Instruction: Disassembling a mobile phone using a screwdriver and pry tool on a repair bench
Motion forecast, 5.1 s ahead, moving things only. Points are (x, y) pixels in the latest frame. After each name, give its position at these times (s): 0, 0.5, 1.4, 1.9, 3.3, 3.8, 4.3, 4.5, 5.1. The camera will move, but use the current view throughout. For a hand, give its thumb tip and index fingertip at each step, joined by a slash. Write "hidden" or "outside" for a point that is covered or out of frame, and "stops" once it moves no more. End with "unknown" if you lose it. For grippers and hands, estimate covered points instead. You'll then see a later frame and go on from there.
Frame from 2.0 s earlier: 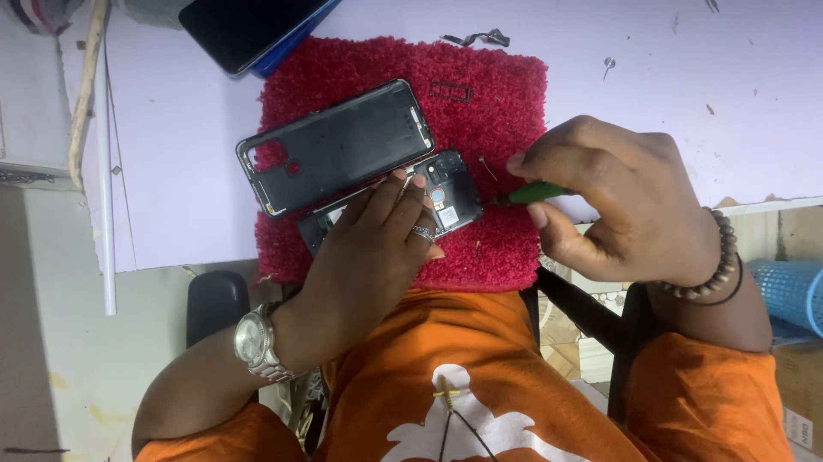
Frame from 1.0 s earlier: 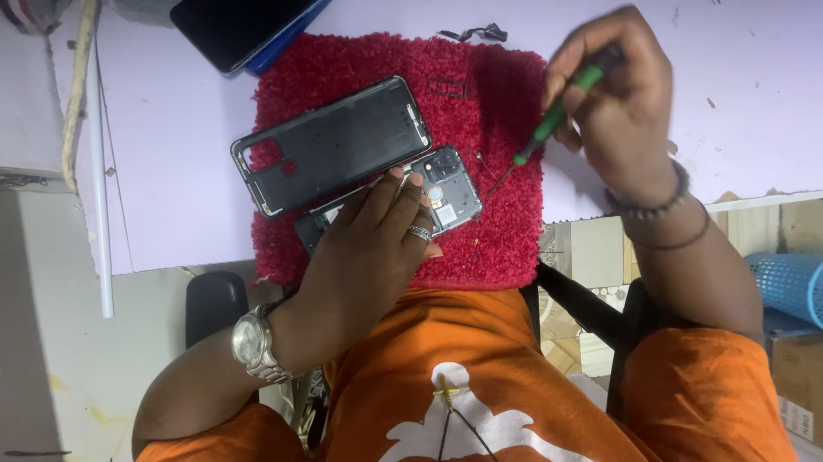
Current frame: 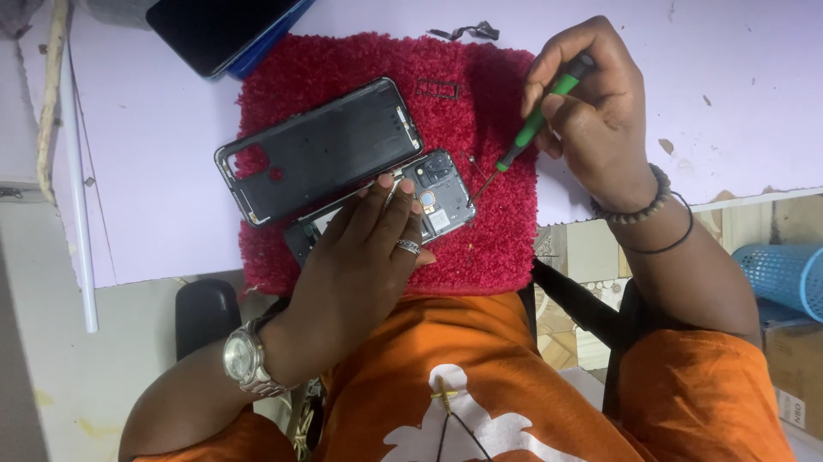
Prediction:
green and black screwdriver: (530, 130) (516, 141) (508, 168) (509, 187) (484, 193) (482, 191) (474, 203) (482, 198) (500, 184)
left hand: (436, 258)/(418, 209) (433, 250)/(412, 196) (397, 231)/(396, 196) (414, 248)/(412, 202) (416, 248)/(413, 200) stops
right hand: (549, 96)/(543, 75) (540, 107)/(548, 94) (534, 149)/(531, 132) (487, 195)/(496, 166) (477, 190)/(462, 174) (491, 191)/(473, 165) (463, 212)/(459, 193) (455, 233)/(466, 166) (485, 186)/(470, 148)

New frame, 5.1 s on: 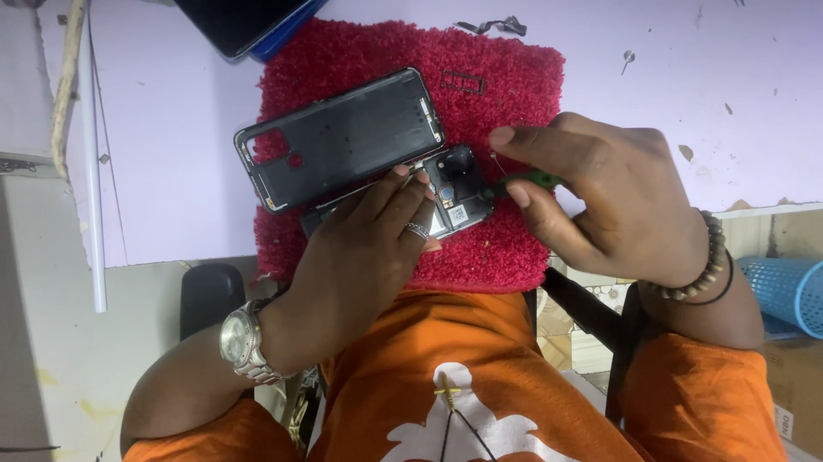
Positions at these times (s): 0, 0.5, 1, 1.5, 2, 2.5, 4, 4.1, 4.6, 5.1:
green and black screwdriver: (530, 181) (527, 169) (519, 140) (544, 129) (543, 142) (538, 152) (526, 163) (529, 162) (529, 162) (542, 153)
left hand: (437, 248)/(434, 193) (438, 249)/(433, 193) (434, 220)/(421, 192) (320, 166)/(331, 167) (275, 176)/(283, 170) (188, 165)/(143, 176) (55, 189)/(65, 183) (79, 186)/(86, 179) (421, 215)/(432, 158) (460, 246)/(451, 176)
right hand: (515, 183)/(502, 143) (546, 161)/(551, 120) (551, 101)/(560, 67) (573, 104)/(590, 62) (560, 122)/(566, 87) (520, 154)/(522, 126) (520, 168)/(511, 132) (513, 181)/(518, 129) (524, 174)/(517, 135) (527, 160)/(523, 125)

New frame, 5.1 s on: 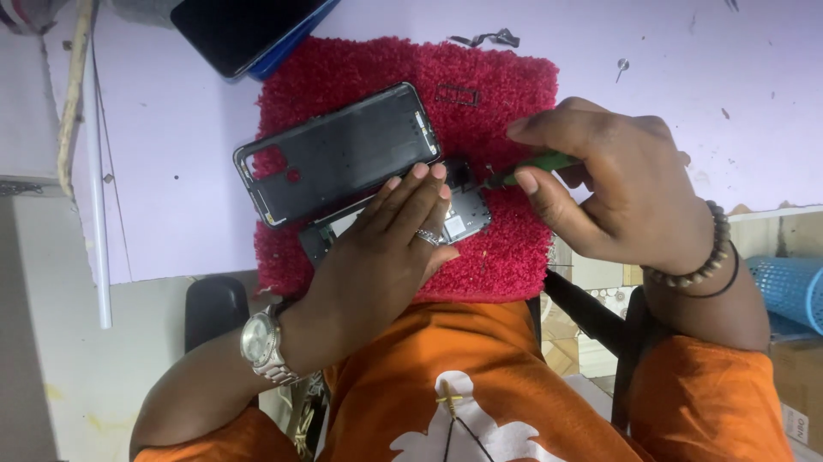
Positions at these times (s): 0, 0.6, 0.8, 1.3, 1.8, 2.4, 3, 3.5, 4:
green and black screwdriver: (535, 166) (529, 167) (510, 180) (522, 173) (507, 154) (481, 117) (478, 131) (465, 137) (477, 129)
left hand: (458, 256)/(448, 188) (443, 261)/(452, 231) (416, 231)/(425, 215) (398, 210)/(398, 203) (376, 194)/(372, 161) (433, 257)/(426, 219) (452, 257)/(426, 216) (439, 259)/(426, 216) (450, 263)/(425, 215)
right hand: (521, 173)/(516, 137) (534, 173)/(547, 127) (517, 188)/(525, 145) (539, 173)/(552, 137) (522, 156)/(537, 113) (488, 116)/(484, 104) (482, 128)/(479, 104) (455, 158)/(445, 130) (465, 144)/(463, 97)

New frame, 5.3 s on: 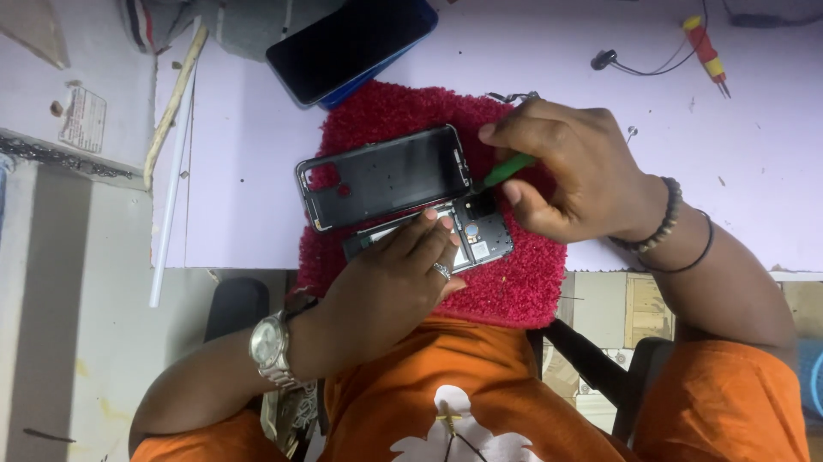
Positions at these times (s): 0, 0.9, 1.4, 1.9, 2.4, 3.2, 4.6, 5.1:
green and black screwdriver: (507, 168) (513, 165) (517, 165) (546, 132) (533, 152) (523, 168) (532, 161) (539, 157)
left hand: (465, 291)/(453, 239) (464, 280)/(437, 257) (449, 226)/(444, 187) (363, 205)/(408, 153) (461, 285)/(464, 234) (461, 283)/(463, 235) (456, 288)/(461, 233) (460, 278)/(456, 232)
right hand: (494, 187)/(495, 142) (505, 173)/(497, 140) (537, 161)/(534, 123) (550, 124)/(540, 96) (538, 147)/(525, 116) (530, 166)/(510, 138) (521, 169)/(504, 143) (536, 164)/(521, 137)

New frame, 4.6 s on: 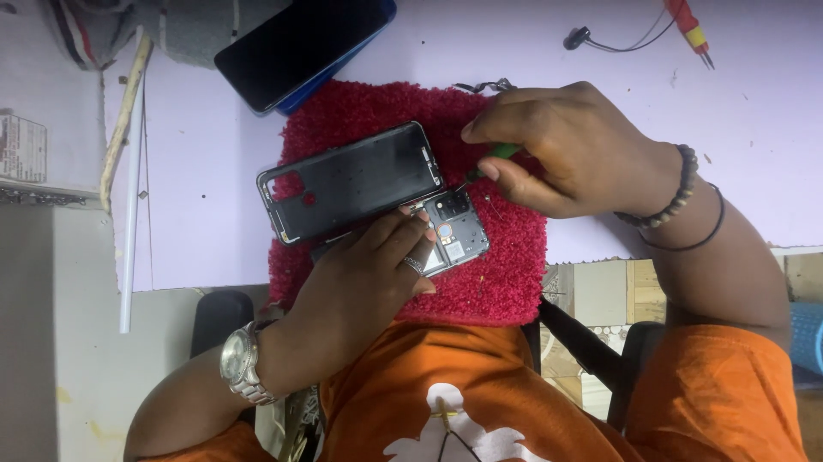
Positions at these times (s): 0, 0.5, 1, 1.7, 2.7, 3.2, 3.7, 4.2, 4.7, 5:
green and black screwdriver: (495, 157) (502, 152) (516, 140) (513, 137) (506, 177) (502, 170) (509, 163) stops
left hand: (432, 290)/(432, 234) (434, 281)/(427, 234) (372, 215)/(382, 178) (446, 295)/(440, 237) (443, 295)/(441, 241) (444, 296)/(437, 240) (442, 295)/(437, 242) (443, 296)/(437, 244) (442, 295)/(438, 239) (442, 296)/(440, 236)
right hand: (482, 167)/(466, 139) (497, 161)/(483, 131) (511, 146)/(503, 118) (504, 142)/(491, 110) (517, 174)/(485, 165) (500, 178)/(476, 150) (508, 179)/(479, 141) (522, 165)/(487, 129) (516, 165)/(481, 130) (516, 166)/(482, 130)

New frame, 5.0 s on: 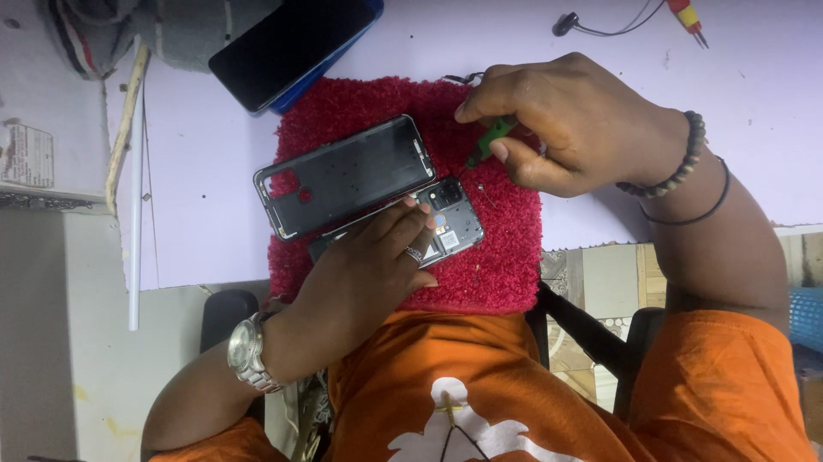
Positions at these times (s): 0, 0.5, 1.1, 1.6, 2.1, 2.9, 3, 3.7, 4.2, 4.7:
green and black screwdriver: (490, 140) (501, 137) (477, 168) (544, 114) (546, 108) (594, 107) stops
left hand: (437, 285)/(433, 225) (436, 284)/(433, 226) (389, 212)/(396, 197) (339, 184)/(363, 171) (418, 279)/(387, 233) (422, 265)/(411, 224) (424, 263)/(412, 223) (424, 263)/(412, 233) (416, 272)/(437, 231) (418, 283)/(439, 244)
right hand: (498, 150)/(465, 116) (510, 143)/(477, 111) (504, 169)/(489, 141) (529, 94)/(525, 63) (524, 105)/(550, 86) (450, 226)/(448, 220) (449, 222)/(443, 216) (454, 233)/(445, 226) (495, 262)/(450, 246) (569, 56)/(606, 114)

